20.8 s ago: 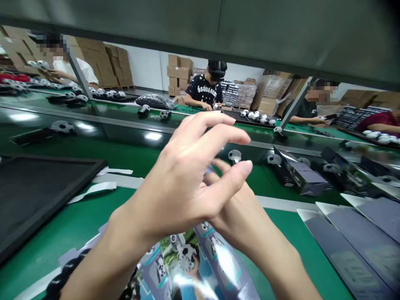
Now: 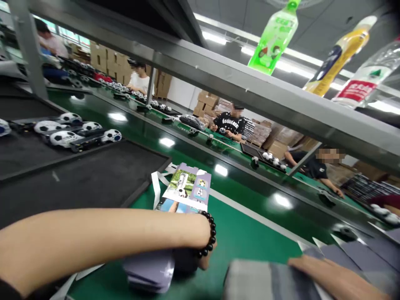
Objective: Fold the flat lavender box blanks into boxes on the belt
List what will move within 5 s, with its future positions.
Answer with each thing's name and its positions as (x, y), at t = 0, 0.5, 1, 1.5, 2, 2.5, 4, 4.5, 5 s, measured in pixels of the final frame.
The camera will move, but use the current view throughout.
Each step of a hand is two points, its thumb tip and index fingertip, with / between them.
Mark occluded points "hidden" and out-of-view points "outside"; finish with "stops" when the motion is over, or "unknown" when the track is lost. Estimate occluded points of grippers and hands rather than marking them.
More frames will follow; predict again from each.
banded bundle of lavender box blanks: hidden (251, 242) (242, 238) (217, 227) (221, 216) (217, 220) (216, 225) (202, 224) (208, 219)

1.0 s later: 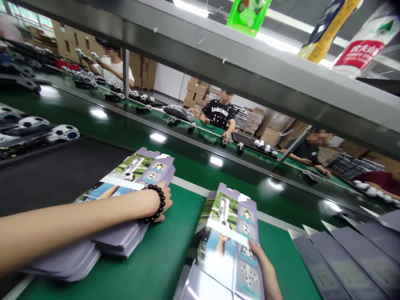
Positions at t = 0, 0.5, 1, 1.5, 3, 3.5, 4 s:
banded bundle of lavender box blanks: (224, 248) (195, 238) (200, 224) (195, 229) (192, 238) (178, 235) (182, 231)
right hand: (250, 237)/(241, 235) (221, 209)/(214, 205) unknown

